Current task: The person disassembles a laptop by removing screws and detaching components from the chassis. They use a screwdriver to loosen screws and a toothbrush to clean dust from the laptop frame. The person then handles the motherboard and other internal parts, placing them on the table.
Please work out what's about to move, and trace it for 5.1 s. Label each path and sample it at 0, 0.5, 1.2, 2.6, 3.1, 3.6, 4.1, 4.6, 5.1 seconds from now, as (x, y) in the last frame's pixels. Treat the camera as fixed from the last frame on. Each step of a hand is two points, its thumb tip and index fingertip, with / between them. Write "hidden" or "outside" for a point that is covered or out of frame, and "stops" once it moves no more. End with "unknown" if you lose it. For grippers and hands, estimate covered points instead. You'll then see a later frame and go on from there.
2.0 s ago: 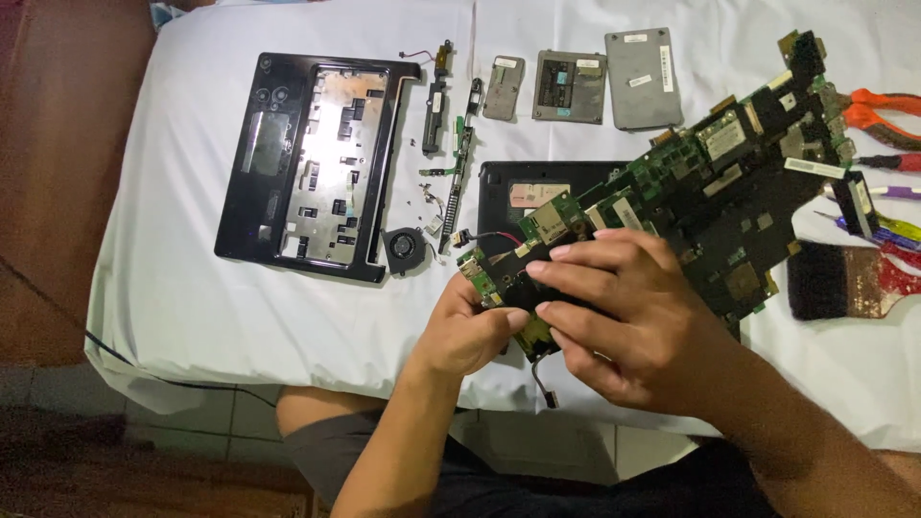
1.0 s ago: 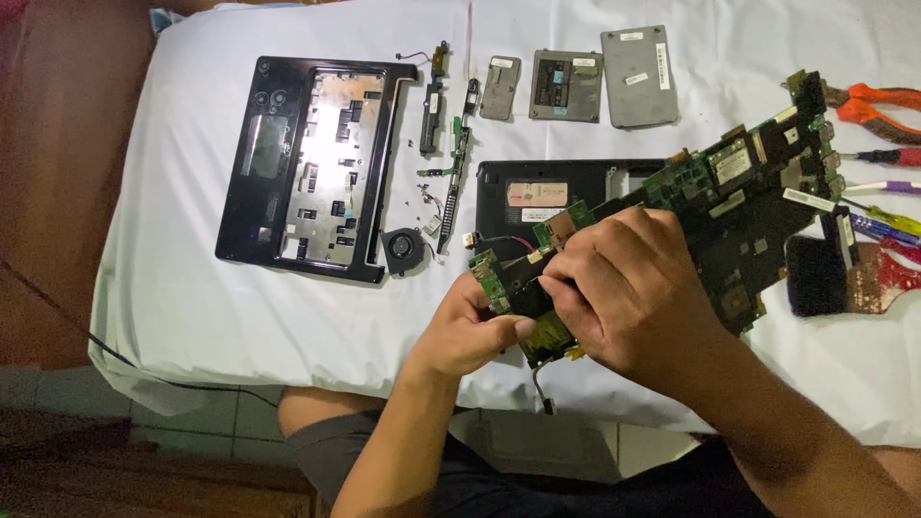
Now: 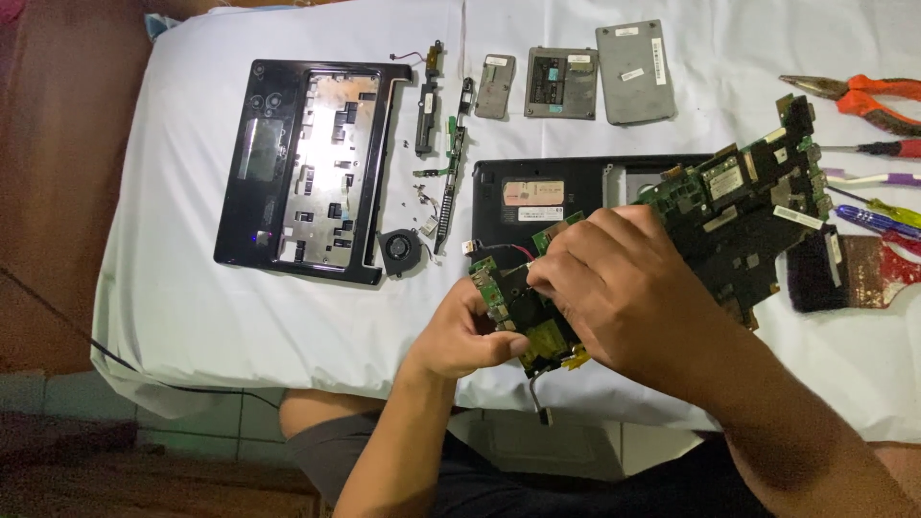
green and black laptop motherboard: (698, 242) (691, 208) (610, 121) (638, 186) (631, 193) (628, 199) (635, 256) (638, 241) (638, 238)
left hand: (523, 337)/(478, 331) (540, 327)/(530, 331) (540, 289)/(530, 217) (511, 179)/(511, 162) (513, 180)/(508, 172) (514, 191)/(511, 190) (490, 237)/(492, 215) stops
right hand: (554, 277)/(543, 279) (526, 315)/(542, 282) (541, 274)/(566, 260) (578, 167)/(640, 158) (578, 178)/(641, 174) (579, 178)/(643, 164) (560, 203)/(578, 193) (498, 221)/(498, 201) (491, 225)/(509, 217)

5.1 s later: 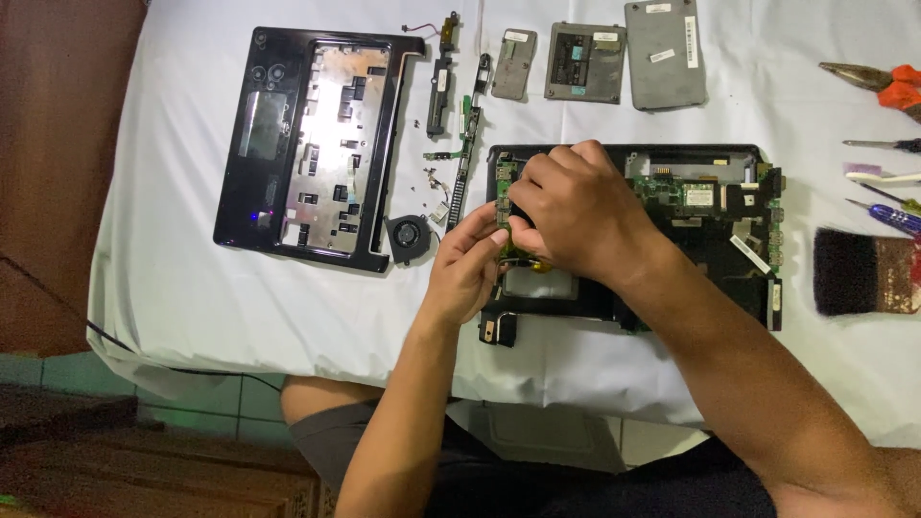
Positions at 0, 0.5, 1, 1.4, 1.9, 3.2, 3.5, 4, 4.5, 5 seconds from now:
green and black laptop motherboard: (665, 233) (668, 233) (649, 244) (658, 241) (681, 240) (738, 192) (725, 189) (699, 205) (688, 219) (671, 228)
black laptop bottom chassis: (594, 292) (594, 292) (594, 292) (594, 292) (594, 292) (421, 194) (300, 130) (288, 152) (299, 147) (305, 147)
left hand: (501, 231)/(504, 204) (503, 232)/(506, 201) (500, 230)/(498, 198) (522, 220)/(510, 189) (557, 347)/(564, 327) (325, 257)/(329, 269) (196, 175)/(209, 185) (193, 108)/(199, 128) (212, 101)/(218, 118) (225, 98)/(235, 102)
right hand: (509, 214)/(528, 206) (510, 211)/(531, 208) (609, 177)/(623, 154) (630, 175)/(625, 177) (662, 179)/(655, 164) (752, 110)/(751, 94) (733, 120)/(735, 104) (704, 142)/(701, 127) (682, 159)/(676, 148) (654, 174)/(647, 165)

